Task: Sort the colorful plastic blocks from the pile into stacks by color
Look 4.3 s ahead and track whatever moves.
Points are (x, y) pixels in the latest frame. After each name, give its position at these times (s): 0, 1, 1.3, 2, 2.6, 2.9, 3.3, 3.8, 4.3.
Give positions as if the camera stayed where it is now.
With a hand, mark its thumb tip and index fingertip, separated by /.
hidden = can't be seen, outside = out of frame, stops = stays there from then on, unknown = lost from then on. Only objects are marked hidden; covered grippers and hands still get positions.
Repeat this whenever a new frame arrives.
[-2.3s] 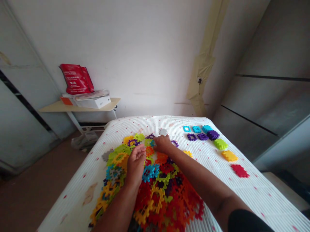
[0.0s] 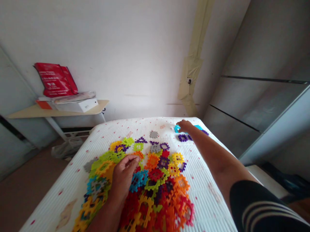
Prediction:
light blue window block: (142, 177) (142, 177) (142, 177) (145, 162) (146, 163) (158, 147) (187, 124) (186, 128) (186, 128)
left hand: (140, 158)/(138, 159) (133, 157)/(133, 155) (127, 156)/(126, 152) (140, 158)/(139, 155) (143, 161)/(139, 161) (142, 159)/(138, 155) stops
right hand: (180, 132)/(177, 126) (171, 133)/(166, 126) (143, 176)/(144, 167) (153, 165)/(147, 151) (148, 172)/(144, 158) (162, 152)/(157, 141) (190, 129)/(186, 122) (190, 133)/(186, 126) (190, 132)/(185, 125)

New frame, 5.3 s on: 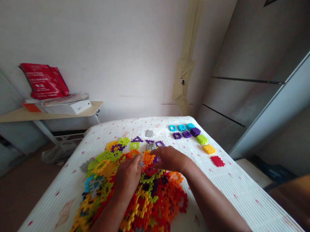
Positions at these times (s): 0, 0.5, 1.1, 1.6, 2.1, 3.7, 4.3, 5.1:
light blue window block: (141, 166) (141, 163) (162, 137) (181, 127) hidden (182, 127) stops
light blue square frame block: (92, 184) (92, 184) (92, 184) (92, 184) (92, 184) (92, 184) (104, 182) (126, 159)
left hand: (139, 162)/(143, 159) (136, 155)/(134, 149) (135, 155)/(134, 150) (136, 156)/(135, 153) (136, 156)/(135, 154) (80, 177)/(83, 171) (95, 183)/(101, 173) (119, 162)/(121, 150)
right hand: (155, 166)/(150, 156) (148, 167)/(144, 156) (165, 142)/(160, 132) (186, 129)/(181, 123) unknown

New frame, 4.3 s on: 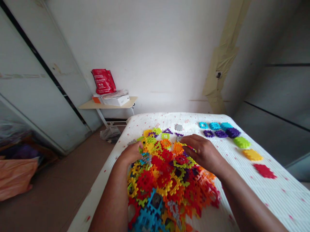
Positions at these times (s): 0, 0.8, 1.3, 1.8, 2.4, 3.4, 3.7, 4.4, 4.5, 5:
light blue square frame block: (144, 158) (164, 144) (166, 140) (171, 142) (172, 140) (171, 155) (181, 144) (202, 123) stops
left hand: (139, 157)/(143, 151) (160, 144)/(160, 135) (162, 142)/(160, 136) (170, 143)/(168, 138) (170, 144)/(167, 134) (172, 150)/(168, 136) (170, 147)/(163, 132) (164, 141)/(157, 130) stops
right hand: (186, 147)/(179, 145) (171, 154)/(170, 143) (177, 152)/(173, 143) (177, 149)/(173, 144) (178, 152)/(173, 148) (175, 161)/(171, 150) (185, 149)/(180, 137) (206, 127)/(204, 122) stops

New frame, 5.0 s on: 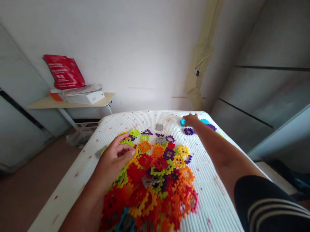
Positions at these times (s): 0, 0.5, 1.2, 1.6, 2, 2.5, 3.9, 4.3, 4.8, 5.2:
light blue square frame block: (125, 220) (125, 220) (124, 220) (148, 157) (149, 155) (177, 126) (182, 122) stops
pile of colorful plastic blocks: (148, 180) (148, 180) (148, 180) (148, 180) (148, 180) (148, 180) (148, 180) (148, 180) (148, 180) (140, 184)
left hand: (136, 149)/(129, 135) (114, 144)/(112, 132) (123, 147)/(126, 141) (143, 155)/(145, 149) (145, 154)/(145, 148) (152, 156)/(151, 153) (82, 142)/(86, 138) (30, 147)/(36, 145) (20, 151)/(29, 146) (55, 145)/(64, 141)
right hand: (186, 125)/(184, 120) (159, 182)/(150, 179) (130, 225)/(129, 209) (150, 167)/(148, 151) (150, 165)/(148, 148) (178, 132)/(176, 122) (178, 123)/(177, 116) outside outside (135, 210)/(130, 204)

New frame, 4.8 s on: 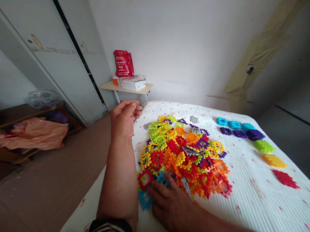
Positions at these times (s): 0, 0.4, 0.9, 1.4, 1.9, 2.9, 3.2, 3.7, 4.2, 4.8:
light blue window block: (206, 209) (206, 209) (206, 209) (206, 209) (206, 209) (206, 209) (206, 209) (206, 209) (214, 210) (199, 187)
light blue square frame block: hidden (178, 214) (178, 214) (178, 214) (178, 214) (178, 214) (178, 214) (178, 214) (188, 184) (194, 150)
pile of colorful plastic blocks: (178, 159) (178, 155) (181, 154) (184, 154) (189, 154) (196, 158) (192, 160) (192, 160) (194, 156) (192, 153)
left hand: (137, 104)/(138, 104) (147, 107)/(148, 106) (146, 131)/(146, 129) (158, 148)/(154, 137) (172, 147)/(167, 133) (202, 132)/(201, 128) (191, 136)/(192, 131) outside/(165, 204) (181, 191)/(187, 172) (184, 155)/(190, 144)
right hand: (156, 214)/(155, 207) (176, 168)/(172, 164) (187, 214)/(179, 206) (184, 196)/(178, 187) (188, 170)/(182, 163) (221, 150)/(218, 142) (223, 149)/(222, 141) (227, 146)/(227, 140) outside/(211, 203) (211, 190)/(203, 184)

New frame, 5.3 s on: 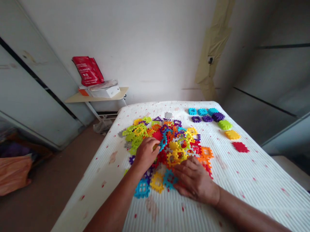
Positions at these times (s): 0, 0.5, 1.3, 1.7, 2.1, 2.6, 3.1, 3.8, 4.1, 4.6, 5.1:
light blue window block: (170, 179) (169, 177) (207, 105) (202, 110) stops
light blue square frame block: (162, 146) (159, 147) (159, 147) (159, 147) (159, 147) (159, 147) (159, 147) (162, 142) (155, 141) (153, 144) (166, 148)
left hand: (158, 146)/(161, 143) (142, 144)/(144, 142) unknown
right hand: (176, 183)/(173, 174) (168, 188)/(169, 172) (209, 110)/(206, 101) (207, 112)/(202, 106) (207, 113)/(201, 107) (194, 120)/(189, 115) (187, 145)/(189, 145) (182, 158)/(177, 146) (184, 163)/(181, 152) (182, 152)/(182, 150) (178, 156)/(172, 145)

